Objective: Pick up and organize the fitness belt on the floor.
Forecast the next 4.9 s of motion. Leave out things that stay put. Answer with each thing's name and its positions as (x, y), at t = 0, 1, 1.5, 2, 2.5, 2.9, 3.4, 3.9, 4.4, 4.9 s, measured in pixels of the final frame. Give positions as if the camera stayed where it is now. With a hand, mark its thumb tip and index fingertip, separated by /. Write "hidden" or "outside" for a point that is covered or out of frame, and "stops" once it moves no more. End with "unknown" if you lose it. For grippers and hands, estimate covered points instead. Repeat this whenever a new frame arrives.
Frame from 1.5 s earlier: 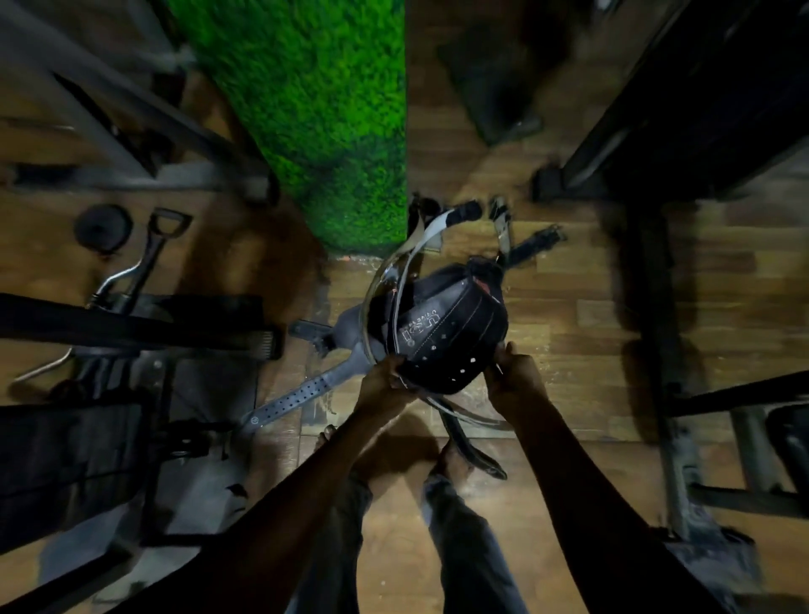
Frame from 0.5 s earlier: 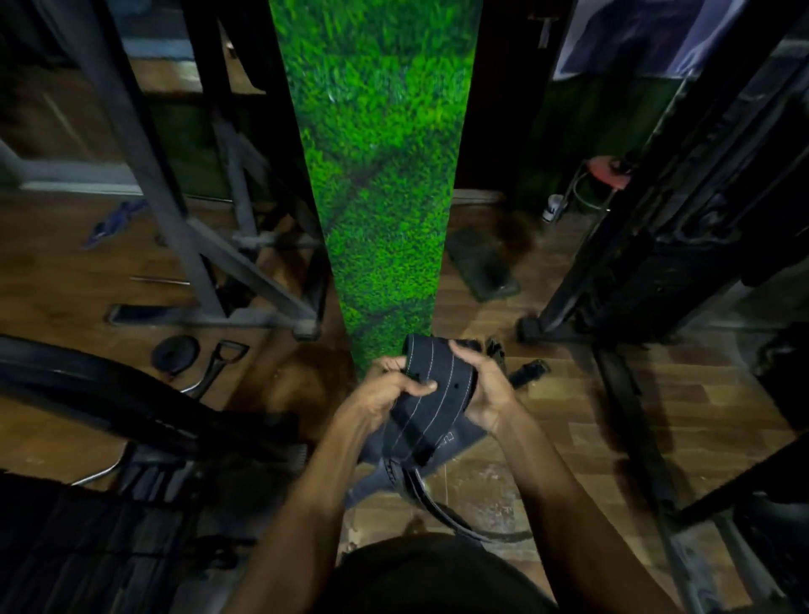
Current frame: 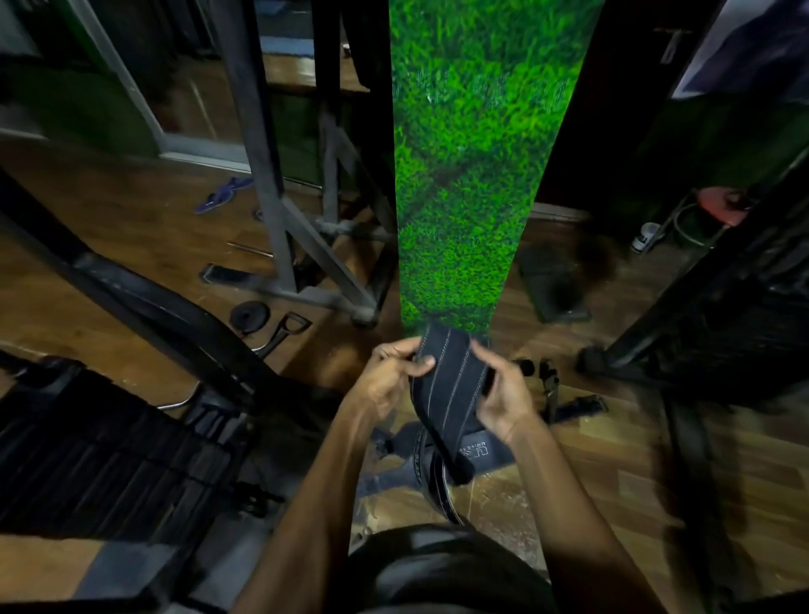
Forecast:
wide black USI belt with red logo: (449, 386) (427, 382) (440, 390) (438, 412) (437, 416) (441, 414) (442, 418) (414, 409) (443, 376) (572, 221)
left hand: (437, 371)/(443, 350) (416, 323)/(429, 334) (421, 348)/(426, 330) (428, 375)/(437, 351) (430, 381)/(435, 358) (405, 336)/(430, 313) (427, 317)/(430, 310) (412, 284)/(420, 266) (474, 165)/(491, 178) outside
right hand: (461, 349)/(449, 349) (446, 370)/(441, 341) (453, 364)/(451, 344) (519, 284)/(495, 286) (477, 306)/(476, 293) (470, 322)/(474, 303) (452, 332)/(460, 312) (459, 286)/(457, 275) (568, 187)/(532, 197) outside

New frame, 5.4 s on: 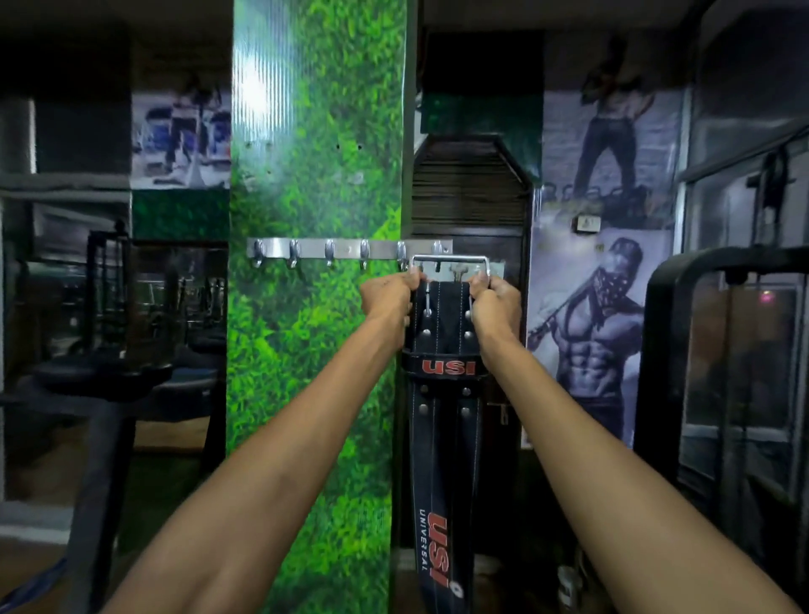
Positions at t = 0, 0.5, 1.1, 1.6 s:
wide black USI belt with red logo: (442, 519) (444, 495) (425, 531) (425, 531)
left hand: (423, 274)/(426, 278) (419, 281)/(421, 286) (394, 413)/(387, 416) outside
right hand: (482, 273)/(465, 292) (469, 279)/(462, 298) (473, 422)/(473, 419) outside

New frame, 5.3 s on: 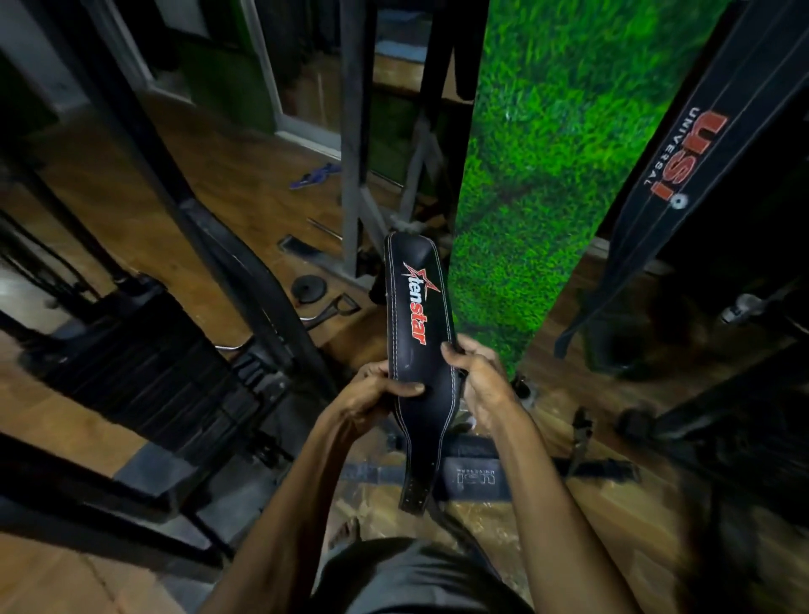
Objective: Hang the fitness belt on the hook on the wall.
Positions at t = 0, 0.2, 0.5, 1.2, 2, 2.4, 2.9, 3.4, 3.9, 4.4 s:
black Tenstar belt with star logo: (420, 335) (391, 334) (394, 327) (403, 385) (397, 370) (384, 363) (386, 354) (390, 360) (383, 359) (395, 357)
left hand: (423, 396)/(427, 376) (380, 333)/(384, 319) (363, 344)/(372, 321) (368, 267)/(385, 288) (378, 241)/(392, 257) (363, 236)/(379, 246) (373, 275)/(380, 260) (378, 268)/(380, 267) (375, 259)/(379, 249) (352, 151)/(348, 142)
right hand: (438, 351)/(441, 340) (396, 355)/(399, 337) (377, 303)/(373, 299) (365, 296)/(363, 304) (369, 279)/(368, 281) (379, 256)/(376, 252) (380, 176)/(354, 221) (402, 166)/(349, 211) (379, 189)/(374, 188) (404, 162)/(403, 156)

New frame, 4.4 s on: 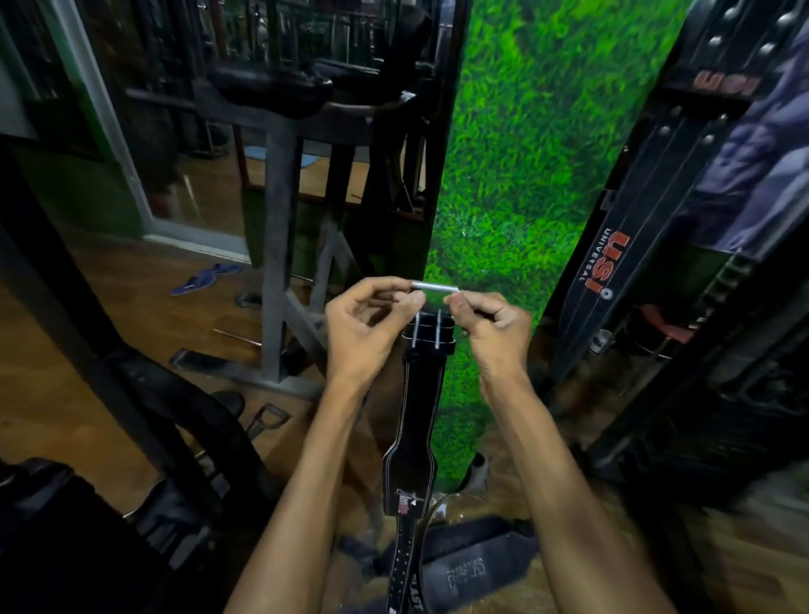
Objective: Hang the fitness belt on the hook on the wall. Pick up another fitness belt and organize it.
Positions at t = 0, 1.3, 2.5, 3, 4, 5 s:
black Tenstar belt with star logo: (411, 475) (606, 186) (577, 295) stops
left hand: (415, 297)/(409, 290) outside (622, 25)/(625, 0) (466, 234)/(462, 219) (438, 607)/(442, 597) outside
right hand: (450, 298)/(451, 293) outside outside (506, 235)/(502, 229) outside outside

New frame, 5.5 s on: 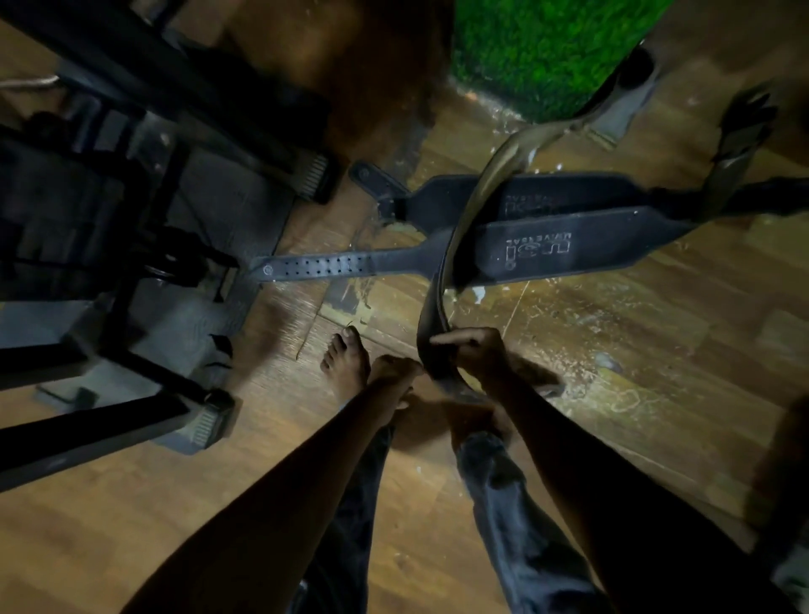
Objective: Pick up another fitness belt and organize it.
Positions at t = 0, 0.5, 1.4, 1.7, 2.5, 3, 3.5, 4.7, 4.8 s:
black Iron Blast leather belt: (478, 257) (573, 329) hidden hidden hidden hidden hidden hidden hidden

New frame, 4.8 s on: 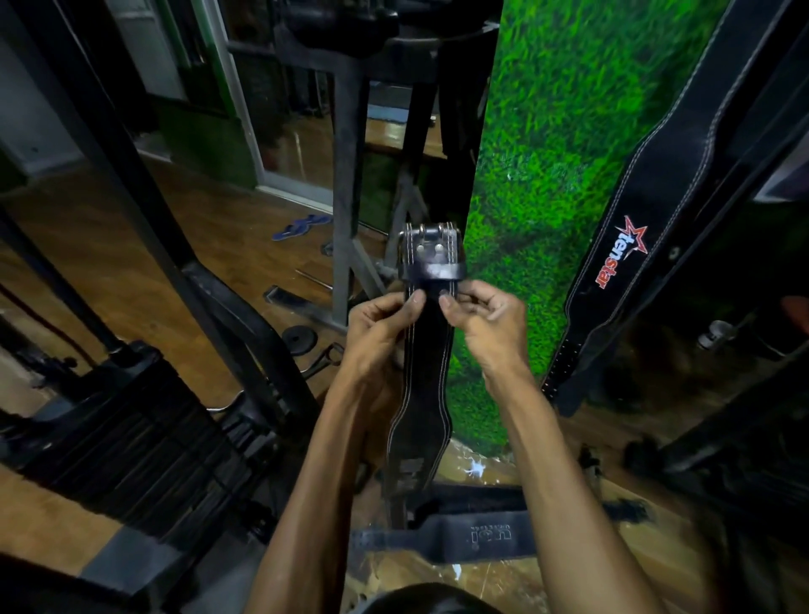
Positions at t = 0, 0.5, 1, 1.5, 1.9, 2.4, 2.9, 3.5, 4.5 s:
black Iron Blast leather belt: (417, 437) (424, 441) (412, 442) (396, 441) (376, 438) (355, 430) (376, 406) (505, 234) (635, 98)
left hand: (429, 300)/(430, 300) (438, 327)/(429, 302) (430, 331)/(426, 299) (406, 318)/(404, 287) (390, 322)/(384, 290) (379, 320)/(381, 293) (404, 213)/(410, 206) outside outside
right hand: (440, 302)/(444, 292) (483, 249)/(452, 267) (505, 232)/(440, 274) (404, 309)/(404, 297) (409, 255)/(397, 285) (413, 251)/(402, 253) (445, 219)/(442, 216) outside outside

